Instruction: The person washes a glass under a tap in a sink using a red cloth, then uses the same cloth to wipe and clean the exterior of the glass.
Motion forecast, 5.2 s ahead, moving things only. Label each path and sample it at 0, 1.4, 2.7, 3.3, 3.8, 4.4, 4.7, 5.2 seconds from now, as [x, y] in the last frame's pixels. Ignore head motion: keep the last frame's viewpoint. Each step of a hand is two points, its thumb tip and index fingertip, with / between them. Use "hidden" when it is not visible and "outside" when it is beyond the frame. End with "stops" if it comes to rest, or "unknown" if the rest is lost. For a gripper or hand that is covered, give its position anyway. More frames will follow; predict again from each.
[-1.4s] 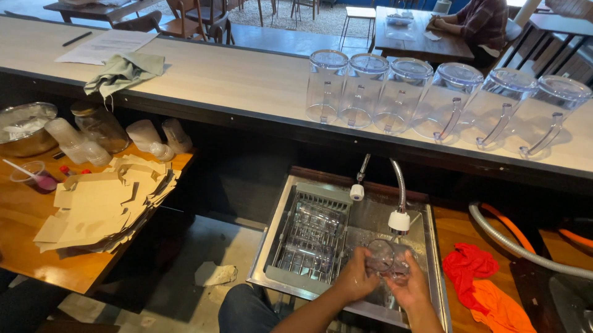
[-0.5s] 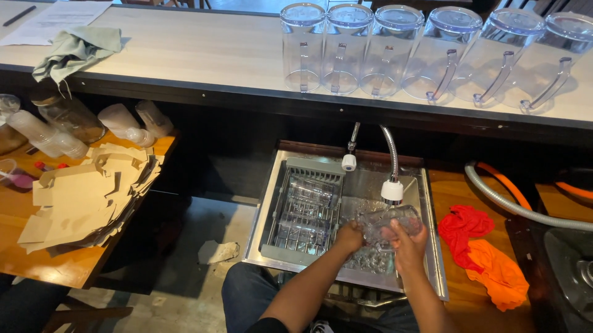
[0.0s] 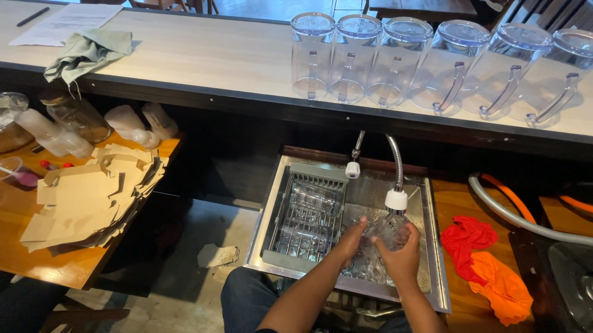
clear glass mug: [386, 235] [378, 237] [377, 237] [372, 237] [371, 240] [376, 237] [377, 236] [387, 243]
left hand: [363, 216]/[369, 224] [379, 231]/[362, 227] [379, 230]/[363, 224] [374, 229]/[368, 227] [376, 229]/[370, 226] [377, 228]/[370, 226] [379, 229]/[367, 225] [382, 227]/[383, 228]
right hand: [373, 240]/[403, 224] [365, 246]/[376, 219] [365, 245]/[378, 218] [379, 211]/[374, 203] [365, 199]/[368, 218] [373, 227]/[374, 215] [366, 258]/[394, 220] [370, 250]/[398, 222]

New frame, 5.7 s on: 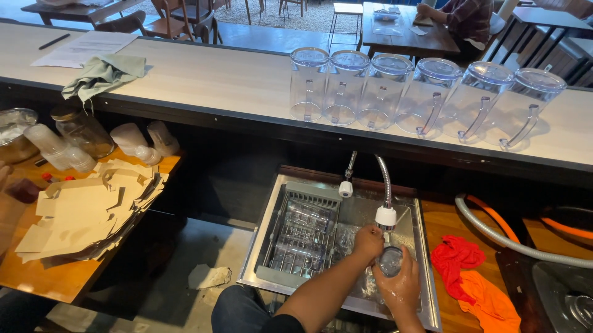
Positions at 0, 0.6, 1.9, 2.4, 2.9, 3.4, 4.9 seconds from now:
clear glass mug: [390, 262] [387, 262] [377, 267] [381, 263] [380, 264] [382, 263] [377, 267]
left hand: [378, 236]/[383, 234] [376, 244]/[366, 261] [369, 258]/[364, 254] [383, 276]/[376, 266] [383, 273]/[375, 248] [386, 277]/[377, 247] [388, 279]/[381, 251]
right hand: [374, 266]/[404, 244] [371, 266]/[401, 250] [368, 279]/[390, 258] [375, 280]/[395, 251] [375, 279]/[394, 253] [370, 277]/[396, 251] [377, 282]/[390, 254]

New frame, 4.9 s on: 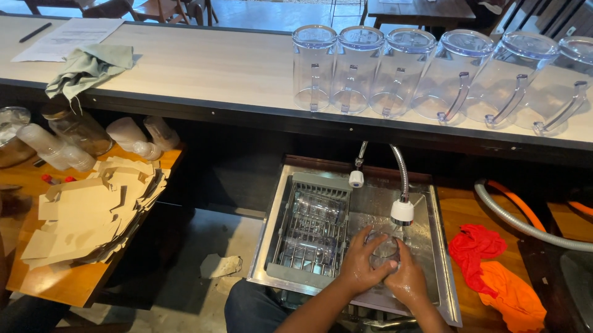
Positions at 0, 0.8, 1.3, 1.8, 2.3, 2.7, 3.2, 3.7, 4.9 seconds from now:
clear glass mug: [384, 252] [387, 253] [383, 255] [381, 256] [375, 242] [381, 247] [388, 254] [385, 252] [382, 250]
left hand: [395, 265]/[387, 236] [396, 268]/[391, 235] [394, 256]/[382, 232] [391, 250]/[376, 228] [379, 241]/[367, 227] [381, 239]/[366, 226] [377, 238]/[366, 226] [375, 238]/[371, 226] [364, 223]/[366, 228]
right hand: [383, 267]/[397, 237] [382, 268]/[394, 239] [390, 271]/[386, 239] [384, 274]/[383, 237] [380, 223]/[374, 220] [390, 236]/[402, 254] [376, 276]/[404, 244] [382, 271]/[398, 240] [391, 270]/[404, 240]

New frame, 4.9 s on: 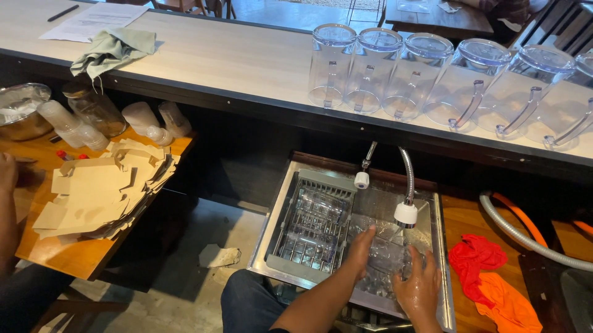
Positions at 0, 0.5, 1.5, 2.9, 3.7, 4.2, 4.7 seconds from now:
left hand: [373, 225]/[374, 231] [381, 233]/[372, 235] [376, 229]/[382, 249] [377, 229]/[387, 241] [377, 229]/[380, 243] [384, 234]/[383, 242] [386, 235]/[377, 233]
right hand: [395, 274]/[411, 245] [385, 277]/[410, 241] [377, 253]/[407, 236] [374, 259]/[390, 234] [374, 257]/[395, 232] [377, 256]/[391, 236] [380, 259]/[393, 234]

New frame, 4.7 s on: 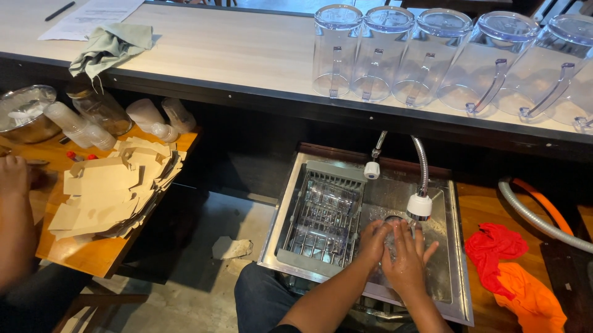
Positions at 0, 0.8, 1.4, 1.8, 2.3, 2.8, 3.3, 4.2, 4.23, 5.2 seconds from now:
left hand: [391, 222]/[383, 221] [388, 220]/[380, 217] [388, 221]/[378, 219] [388, 220]/[379, 219] [396, 228]/[384, 222] [405, 234]/[392, 221] [402, 232]/[404, 221] [399, 231]/[402, 229] [398, 229]/[400, 228] [375, 150]/[370, 154]
right hand: [386, 247]/[399, 221] [383, 252]/[398, 222] [383, 254]/[398, 221] [383, 255]/[395, 222] [384, 248]/[410, 223] [391, 249]/[415, 223] [392, 244]/[411, 222] [396, 241]/[414, 224] [397, 241]/[415, 223] [386, 249]/[400, 219]

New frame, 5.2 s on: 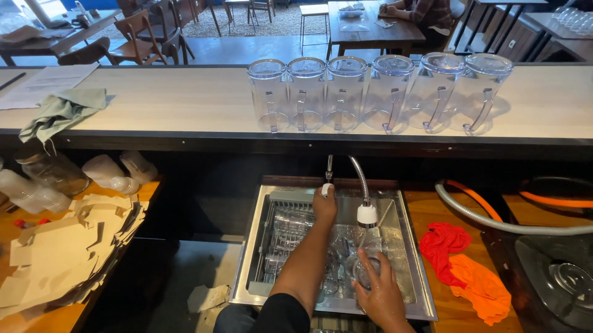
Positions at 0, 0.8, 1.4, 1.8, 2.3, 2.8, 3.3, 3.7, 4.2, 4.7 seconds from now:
clear glass mug: [365, 268] [368, 275] [366, 277] [367, 277] [359, 271] [352, 268] [359, 260] stops
left hand: [330, 185]/[327, 188] [327, 198]/[343, 204] [368, 236]/[371, 250] [365, 236]/[367, 246] [359, 274]/[356, 251] [340, 251]/[343, 242] [314, 194]/[332, 202] [326, 189]/[332, 194] [336, 194]/[325, 193] [364, 262]/[352, 247]
right hand: [354, 283]/[360, 250] [353, 288]/[368, 252] [352, 291]/[369, 259] [352, 292]/[369, 259] [359, 278]/[359, 248] [354, 278]/[351, 247] [346, 273]/[351, 242] [345, 272]/[350, 241] [346, 271]/[352, 240] [364, 265]/[367, 243]

